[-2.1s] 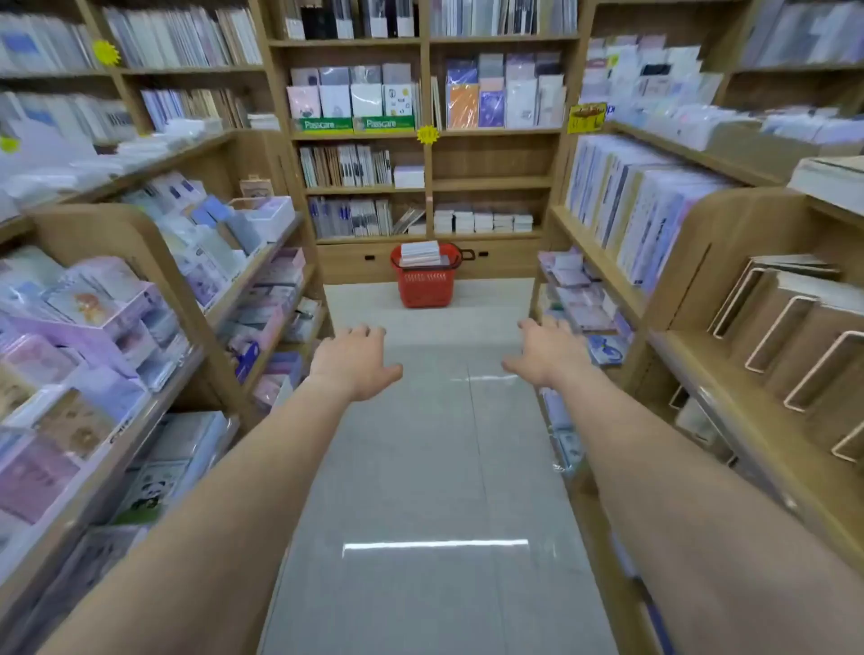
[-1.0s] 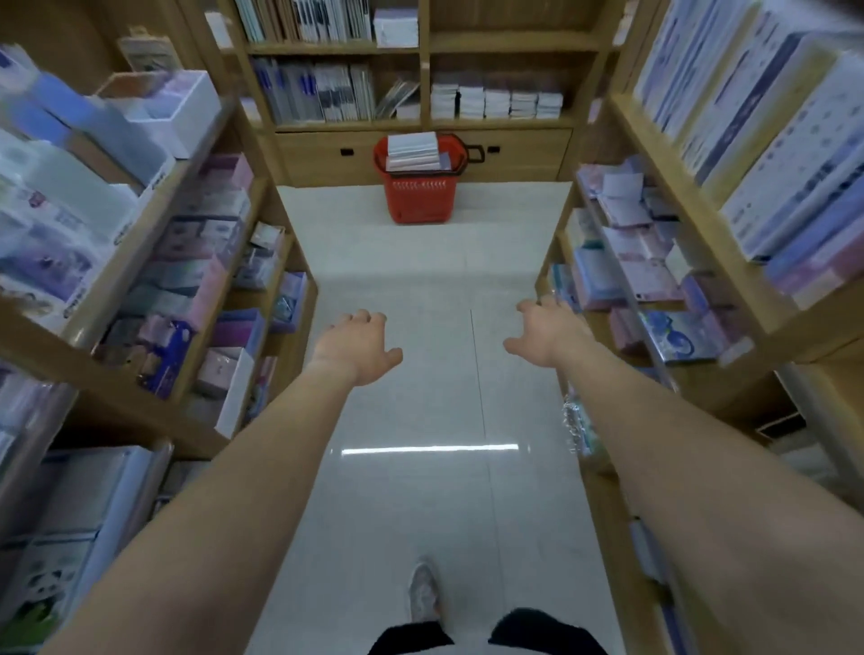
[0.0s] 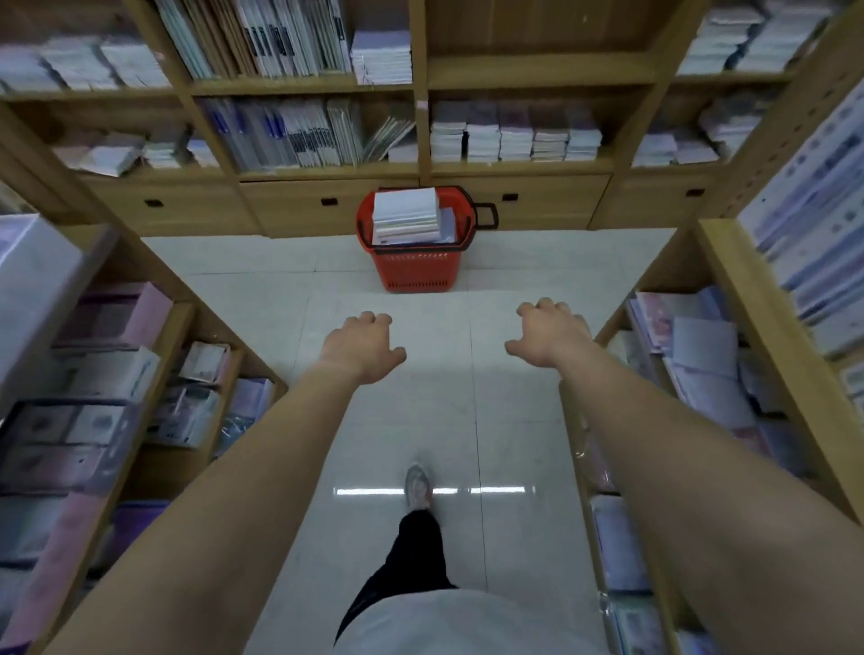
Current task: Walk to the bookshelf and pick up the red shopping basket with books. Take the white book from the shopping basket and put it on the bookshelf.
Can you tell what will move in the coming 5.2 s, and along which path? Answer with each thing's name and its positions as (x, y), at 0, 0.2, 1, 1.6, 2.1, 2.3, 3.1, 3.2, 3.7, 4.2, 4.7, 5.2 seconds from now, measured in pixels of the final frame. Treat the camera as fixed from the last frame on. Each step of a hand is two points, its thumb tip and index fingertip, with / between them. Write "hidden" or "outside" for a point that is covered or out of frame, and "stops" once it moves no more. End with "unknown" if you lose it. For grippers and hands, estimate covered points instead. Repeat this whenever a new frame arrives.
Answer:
white grid-cover notebook stack: (405, 208) (405, 208) (405, 208) (405, 208) (405, 208) (405, 208) (403, 207) (405, 206) (412, 211) (413, 205) (419, 116) (471, 50)
left hand: (401, 348)/(382, 321) (392, 279)/(377, 262) (406, 128)/(394, 127) (384, 116)/(371, 124) (393, 146)/(379, 161) (407, 164)/(396, 182) (414, 209)/(402, 223) (412, 212)/(401, 221) (414, 218)/(400, 225) (412, 213)/(401, 217) (413, 121)/(397, 129) (460, 57)/(448, 63)
right hand: (508, 344)/(526, 314) (484, 268)/(502, 247) (481, 117)/(490, 115) (429, 83)/(433, 78) (417, 118)/(416, 120) (420, 143)/(414, 146) (414, 202)/(412, 193) (418, 205)/(416, 196) (424, 210)/(427, 206) (423, 203)/(423, 205) (431, 116)/(432, 122) (483, 56)/(487, 61)

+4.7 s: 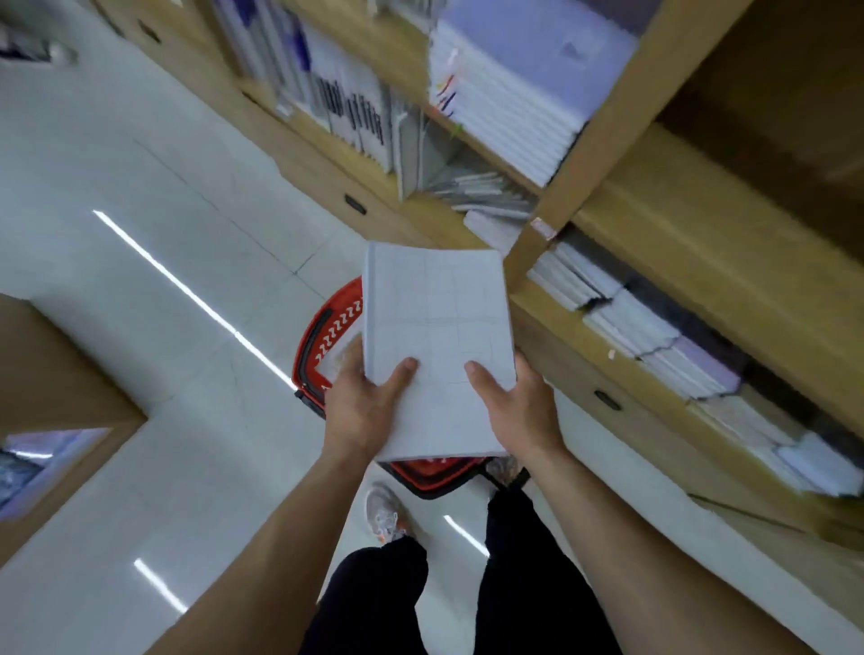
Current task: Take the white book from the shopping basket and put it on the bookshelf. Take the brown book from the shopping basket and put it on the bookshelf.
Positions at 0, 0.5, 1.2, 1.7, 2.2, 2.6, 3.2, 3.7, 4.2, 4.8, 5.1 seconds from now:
white grid-cover notebook stack: (439, 348) (674, 325) (710, 205) (713, 171) (696, 159) stops
brown notebook stack: (378, 336) (378, 336) (378, 336) (378, 336) (378, 336) (378, 336) (378, 336) (389, 366) (400, 371) (422, 365) (546, 371)
left hand: (410, 355)/(380, 326) (664, 317)/(628, 276) (704, 203)/(668, 164) (690, 197)/(644, 158) (659, 253)/(622, 213) (535, 290)/(516, 255) (393, 402)/(363, 395) (405, 397)/(381, 393) (399, 398)/(369, 393) (408, 394)/(373, 362) (509, 400)/(460, 330)
right hand: (472, 363)/(482, 352) (739, 366)/(747, 355) (780, 213)/(777, 225) (754, 197)/(785, 198) (725, 190)/(764, 198) (658, 289)/(703, 286) (425, 378)/(439, 350) (410, 374)/(436, 348) (421, 384)/(432, 364) (446, 384)/(467, 355) (558, 400)/(584, 371)

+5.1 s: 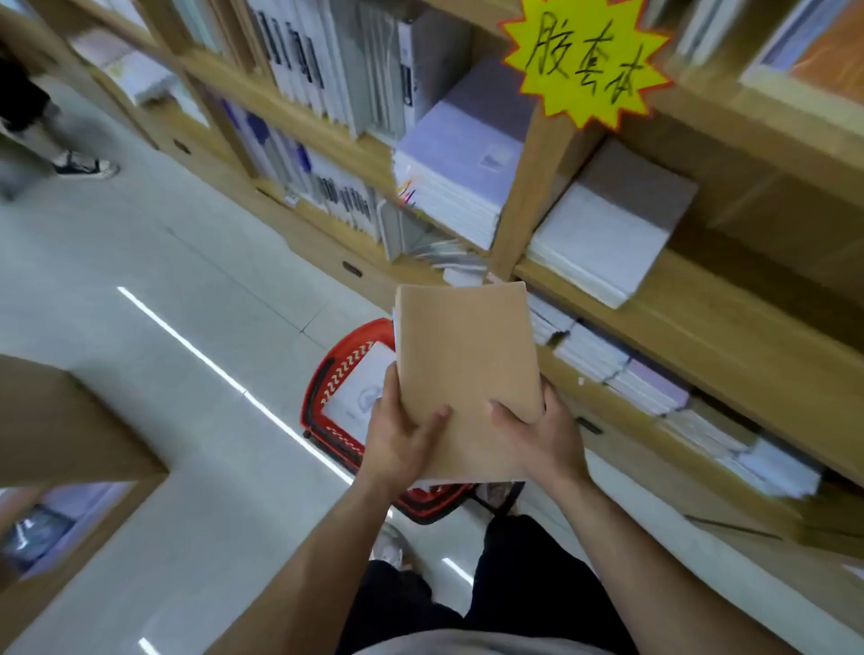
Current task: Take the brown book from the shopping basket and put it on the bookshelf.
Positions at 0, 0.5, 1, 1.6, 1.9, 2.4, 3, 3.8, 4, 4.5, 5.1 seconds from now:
brown notebook stack: (468, 378) (629, 298) (610, 255) (617, 232) (623, 217) (619, 220) (614, 212) (620, 206) (623, 202) (629, 207) (629, 207)
left hand: (450, 403)/(415, 357) (612, 316)/(586, 269) (591, 269)/(555, 258) (590, 272)/(563, 263) (595, 249)/(557, 226) (583, 272)/(548, 234) (581, 261)/(552, 224) (569, 281)/(546, 244) (563, 285)/(540, 248) (560, 282)/(541, 264) (379, 444)/(364, 444)
right hand: (490, 404)/(512, 382) (655, 329)/(684, 319) (638, 285)/(668, 275) (646, 247)/(683, 255) (652, 218)/(684, 228) (648, 221)/(668, 228) (639, 215)/(663, 227) (629, 252)/(656, 240) (620, 276)/(643, 269) (609, 301)/(640, 291) (424, 401)/(431, 381)

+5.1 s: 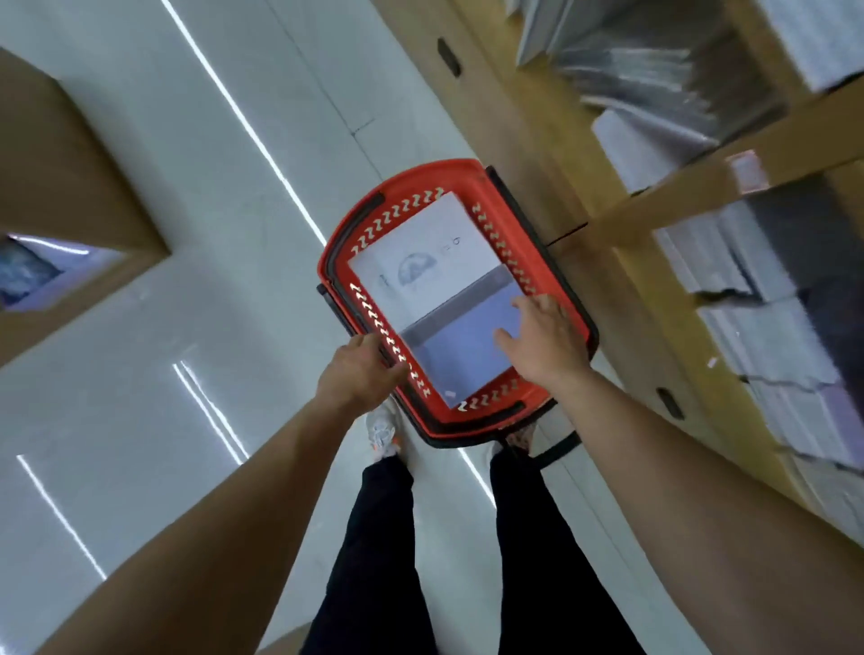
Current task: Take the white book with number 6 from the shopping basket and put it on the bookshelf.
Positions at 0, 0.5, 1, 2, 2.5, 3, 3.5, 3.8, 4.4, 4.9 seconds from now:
white notebook stack with number 6: (424, 262) (424, 262) (424, 263) (424, 263) (341, 279) (346, 307) (378, 315) (466, 352) outside outside
left hand: (411, 362)/(391, 347) (421, 296)/(398, 267) (437, 254)/(406, 220) (418, 266)/(429, 232) (313, 293)/(295, 254) (314, 322)/(299, 318) (330, 330)/(311, 313) (405, 387)/(383, 335) outside outside
right hand: (498, 327)/(518, 297) (465, 298)/(482, 260) (460, 290)/(474, 261) (461, 294)/(474, 260) (363, 281)/(397, 251) (350, 302)/(377, 276) (387, 310)/(403, 289) (514, 388)/(538, 357) outside outside

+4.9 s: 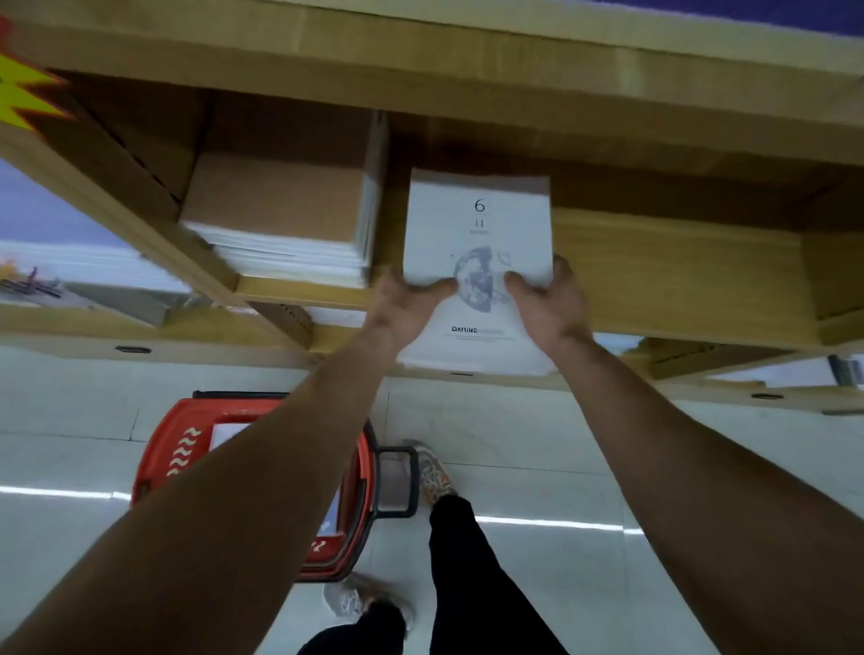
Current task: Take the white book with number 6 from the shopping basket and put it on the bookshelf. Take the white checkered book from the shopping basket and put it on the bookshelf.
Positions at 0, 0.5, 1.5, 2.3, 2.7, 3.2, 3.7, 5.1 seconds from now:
white notebook stack with number 6: (478, 270) (470, 227) (485, 207) (486, 222) stops
white checkered notebook stack: (227, 435) (227, 435) (227, 435) (227, 435) (227, 435) (227, 435) (245, 465) (174, 490)
left hand: (455, 282)/(428, 271) (453, 238)/(409, 220) (461, 250)/(433, 212) (345, 412)/(321, 387) (185, 539)/(156, 528) (216, 499)/(187, 496) (235, 462)/(205, 460) (167, 502)/(143, 481)
right hand: (511, 275)/(532, 261) (495, 225)/(521, 213) (513, 240)/(541, 229) (431, 397)/(479, 360) (240, 480)/(260, 425) (259, 468)/(264, 431) (270, 463)/(271, 436) (234, 469)/(247, 432)

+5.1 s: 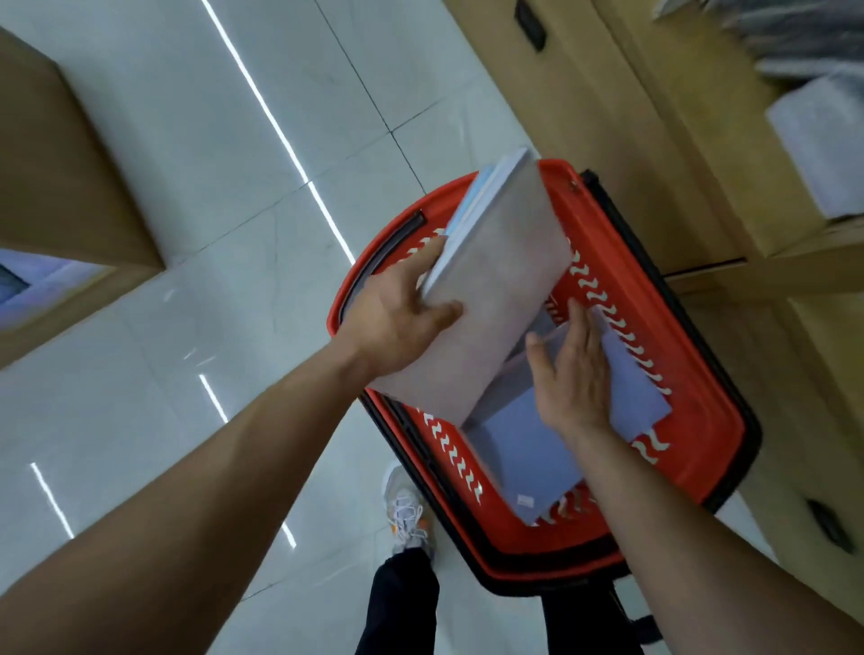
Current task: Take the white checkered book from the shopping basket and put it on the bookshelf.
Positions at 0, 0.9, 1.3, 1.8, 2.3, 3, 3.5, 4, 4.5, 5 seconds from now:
white checkered notebook stack: (479, 290) (356, 369) (388, 390) hidden hidden hidden hidden hidden hidden hidden
left hand: (461, 298)/(458, 229) (325, 396)/(279, 366) (341, 418)/(298, 364) unknown
right hand: (530, 332)/(578, 299) (381, 375)/(414, 340) (413, 398)/(450, 362) unknown

